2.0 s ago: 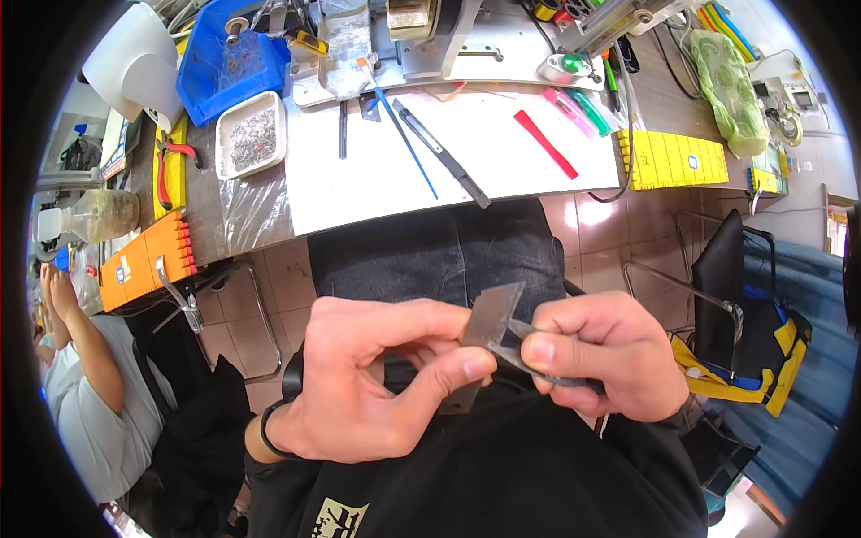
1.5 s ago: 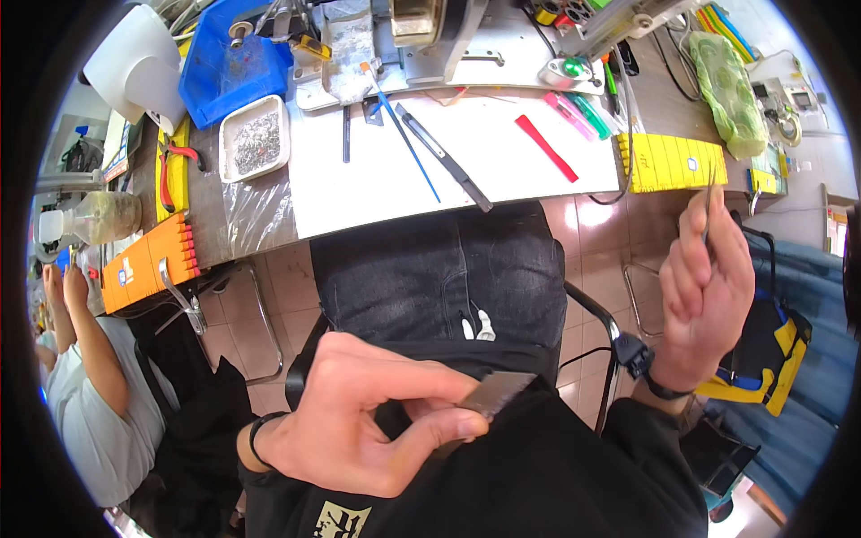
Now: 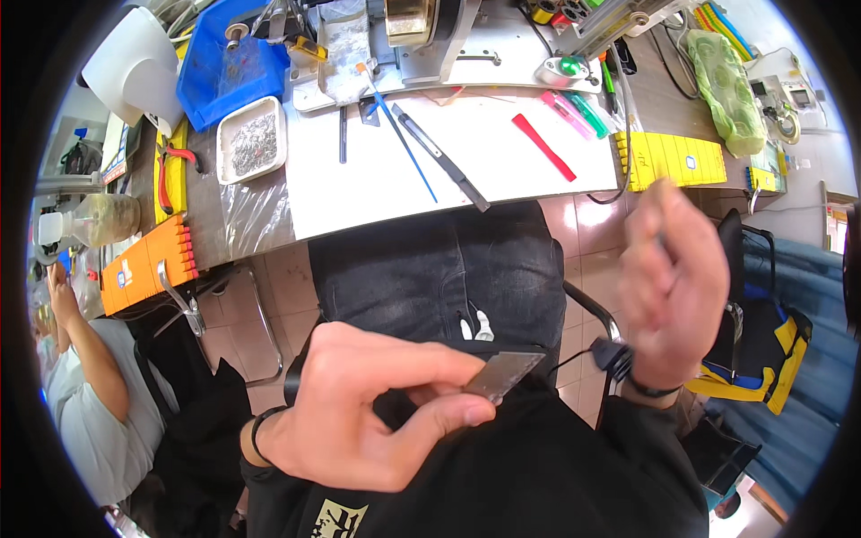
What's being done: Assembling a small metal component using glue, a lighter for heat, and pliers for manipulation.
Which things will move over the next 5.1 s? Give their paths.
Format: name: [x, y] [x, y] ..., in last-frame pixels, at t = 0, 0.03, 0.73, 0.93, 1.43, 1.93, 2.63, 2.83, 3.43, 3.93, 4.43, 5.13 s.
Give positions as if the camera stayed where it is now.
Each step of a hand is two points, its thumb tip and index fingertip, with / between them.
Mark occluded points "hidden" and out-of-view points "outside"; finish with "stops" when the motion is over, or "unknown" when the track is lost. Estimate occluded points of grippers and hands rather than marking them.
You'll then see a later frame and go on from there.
flat steel utility blade: [495, 382] [492, 379] [505, 302] [501, 292] [500, 272] [496, 285] [447, 211] [439, 195] [463, 172] [482, 152] [473, 133] [473, 133]
black thread snips: [665, 242] [675, 223] [579, 266] [575, 267] [543, 324] [628, 249] [530, 159] [508, 142] stops
left hand: [478, 387]/[469, 361] [479, 390]/[467, 367] [487, 329]/[473, 275] [470, 314]/[477, 277] [467, 318]/[469, 302] [469, 330]/[471, 319] [441, 249]/[437, 234] [439, 232]/[432, 232] [419, 185]/[415, 179] [274, 62]/[263, 47] [309, 10]/[293, 4] [265, 13]/[262, 14]
right hand: [637, 205]/[618, 258] [665, 192]/[641, 239] [532, 269]/[531, 277] [531, 270]/[526, 273] [525, 316]/[513, 345] [639, 208]/[600, 233] [530, 177]/[532, 135] [516, 162]/[523, 119] [495, 198]/[501, 199] [496, 175]/[514, 171] [460, 192]/[458, 191] [423, 151]/[419, 148]

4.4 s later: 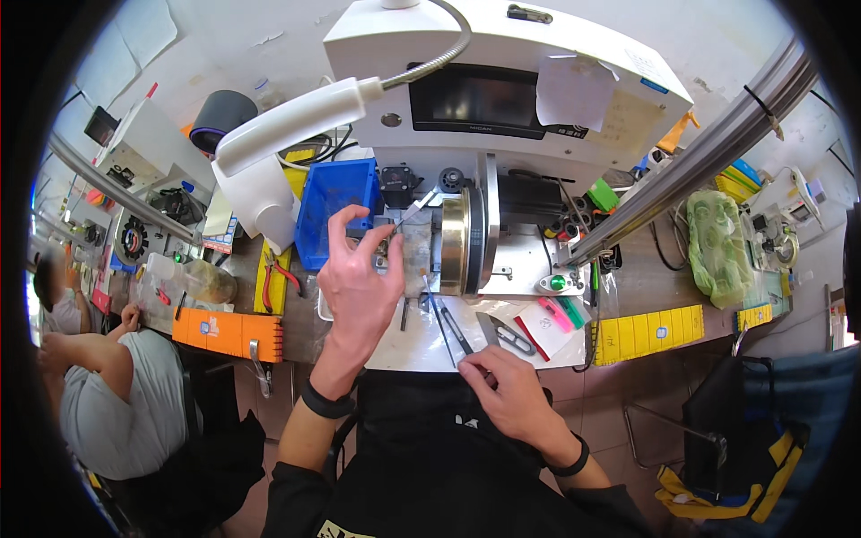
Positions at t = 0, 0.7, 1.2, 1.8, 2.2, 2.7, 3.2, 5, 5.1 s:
left hand: [399, 239]/[389, 230] [373, 235]/[371, 233] [378, 242]/[376, 239] [387, 248]/[385, 242] [386, 256]/[387, 247] [396, 207]/[403, 197] [461, 159]/[471, 174] [351, 301]/[348, 300] [350, 301]/[348, 301]
right hand: [468, 369]/[468, 366] [450, 351]/[449, 345] [448, 335]/[438, 337] [402, 285]/[387, 295] [405, 234]/[397, 242] [403, 255]/[400, 263] [405, 251]/[404, 252] [394, 286]/[394, 292] [394, 287]/[393, 293]

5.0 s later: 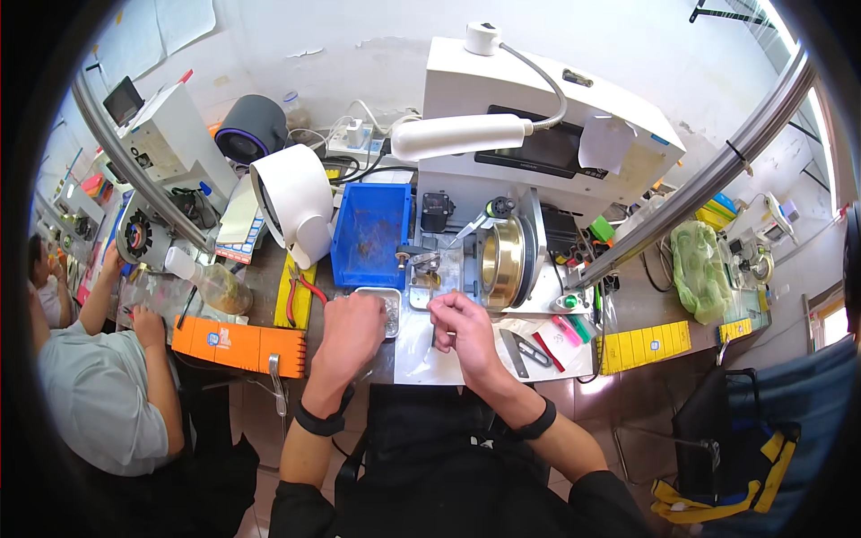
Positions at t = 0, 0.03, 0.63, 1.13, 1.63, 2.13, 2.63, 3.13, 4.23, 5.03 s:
left hand: [379, 319]/[376, 319] [379, 319]/[375, 320] [374, 315]/[374, 314] [374, 319]/[379, 310] [373, 310]/[372, 303] [373, 300]/[373, 297] [418, 294]/[417, 289] [429, 299]/[431, 293] [423, 329]/[420, 332] [415, 327]/[413, 321]

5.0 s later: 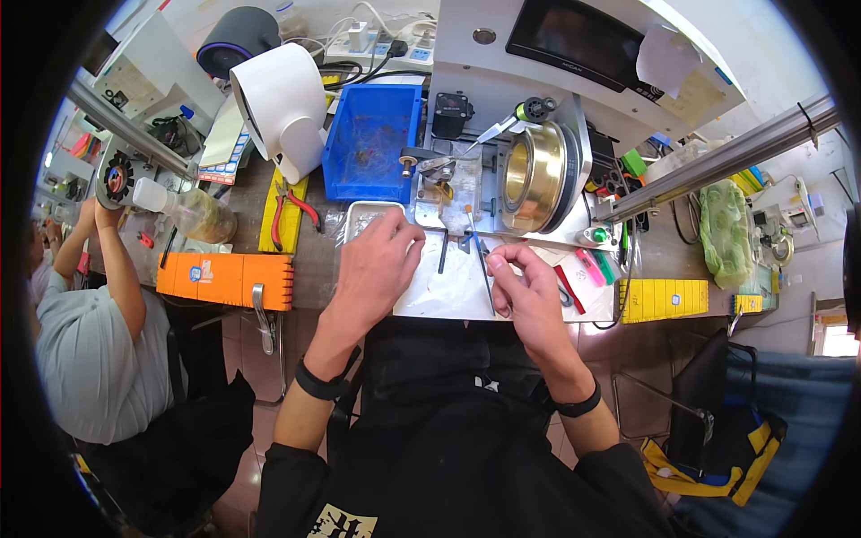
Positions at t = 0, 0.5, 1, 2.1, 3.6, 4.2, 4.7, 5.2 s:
left hand: [419, 248]/[417, 241] [432, 251]/[433, 245] [363, 230]/[365, 221] [451, 250]/[452, 233] [435, 209]/[418, 194] [426, 199]/[418, 196] stops
right hand: [491, 259]/[487, 263] [490, 260]/[486, 264] [473, 264]/[472, 265] [466, 246]/[452, 249] [466, 160]/[465, 167] [470, 170]/[461, 171] stops

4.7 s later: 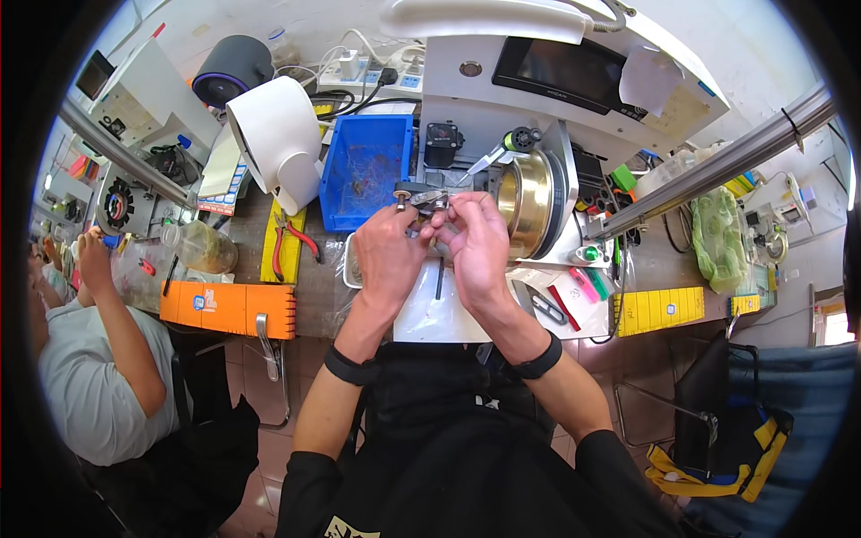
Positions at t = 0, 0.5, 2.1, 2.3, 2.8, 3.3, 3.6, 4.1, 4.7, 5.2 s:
left hand: [425, 230]/[414, 226] [424, 233]/[414, 226] [573, 366]/[584, 358] [573, 362]/[589, 352] [583, 363]/[595, 354] [598, 356]/[607, 344] [537, 340]/[538, 331] [515, 352]/[532, 323] [351, 274]/[366, 279] [370, 270]/[383, 276]
right hand: [460, 199]/[453, 200] [459, 198]/[453, 200] [646, 342]/[649, 339] [639, 333]/[641, 331] [647, 335]/[649, 332] [609, 358]/[618, 349] [548, 348]/[550, 335] [559, 319]/[547, 318] unknown

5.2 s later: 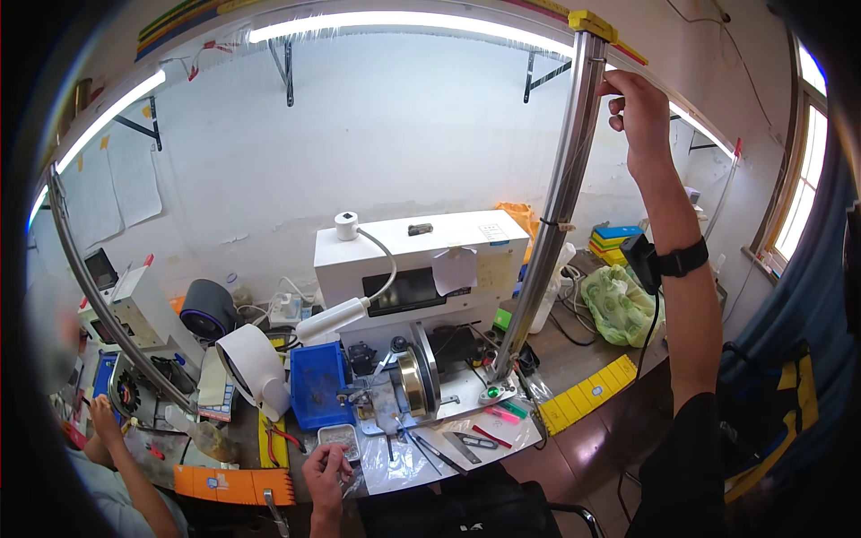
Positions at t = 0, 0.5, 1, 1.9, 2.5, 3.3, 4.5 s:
left hand: [335, 446]/[346, 450] [345, 446]/[353, 448] [365, 448]/[369, 449] [400, 397]/[406, 383] [338, 410]/[337, 396] [366, 414]/[357, 405] [365, 412]/[359, 413]
right hand: [608, 74]/[599, 76] [557, 308]/[556, 305] [518, 361]/[518, 358] [428, 385]/[421, 381] [450, 380]/[441, 384] [385, 429]/[379, 435] [373, 384]/[374, 386]

